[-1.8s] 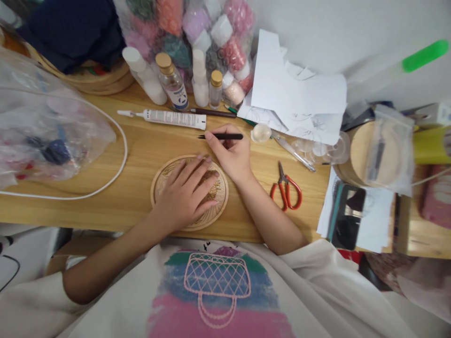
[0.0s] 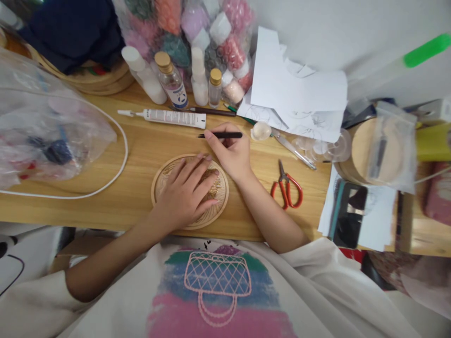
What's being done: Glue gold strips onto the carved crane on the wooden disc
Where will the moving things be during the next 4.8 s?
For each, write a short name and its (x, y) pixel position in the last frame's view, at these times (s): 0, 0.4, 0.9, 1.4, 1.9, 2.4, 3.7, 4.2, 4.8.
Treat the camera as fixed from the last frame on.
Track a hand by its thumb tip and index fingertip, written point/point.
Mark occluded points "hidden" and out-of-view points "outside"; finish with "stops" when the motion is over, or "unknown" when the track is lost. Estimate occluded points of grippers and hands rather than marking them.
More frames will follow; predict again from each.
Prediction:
black tweezers: (222, 135) (222, 135) (222, 135) (222, 135) (222, 135) (221, 135) (225, 132) (255, 205) (228, 205)
left hand: (216, 197)/(216, 175) (216, 197)/(218, 177) (217, 197)/(217, 177) (216, 196)/(215, 176) (217, 196)/(216, 177) (217, 196)/(216, 176) (192, 179)/(204, 174) (170, 188)/(176, 182) (182, 174)/(191, 157)
right hand: (204, 128)/(208, 138) (203, 128)/(208, 137) (204, 129)/(209, 138) (204, 129)/(209, 138) (202, 129)/(208, 137) (203, 129)/(208, 138) (204, 123)/(211, 132) (230, 193)/(231, 184) (218, 199)/(219, 189)

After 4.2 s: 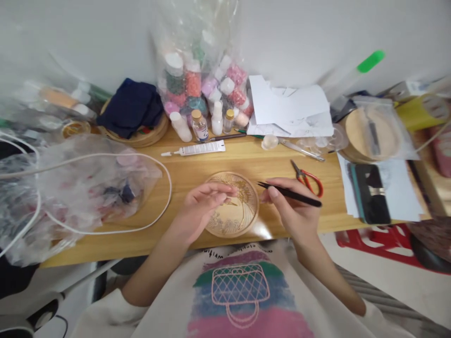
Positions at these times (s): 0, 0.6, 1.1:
black tweezers: (291, 194) (264, 206) (260, 193)
left hand: (228, 196)/(228, 192) (220, 190)/(223, 175) (218, 183)/(222, 172)
right hand: (268, 192)/(266, 184) (253, 203)/(252, 194) (246, 190)/(243, 185)

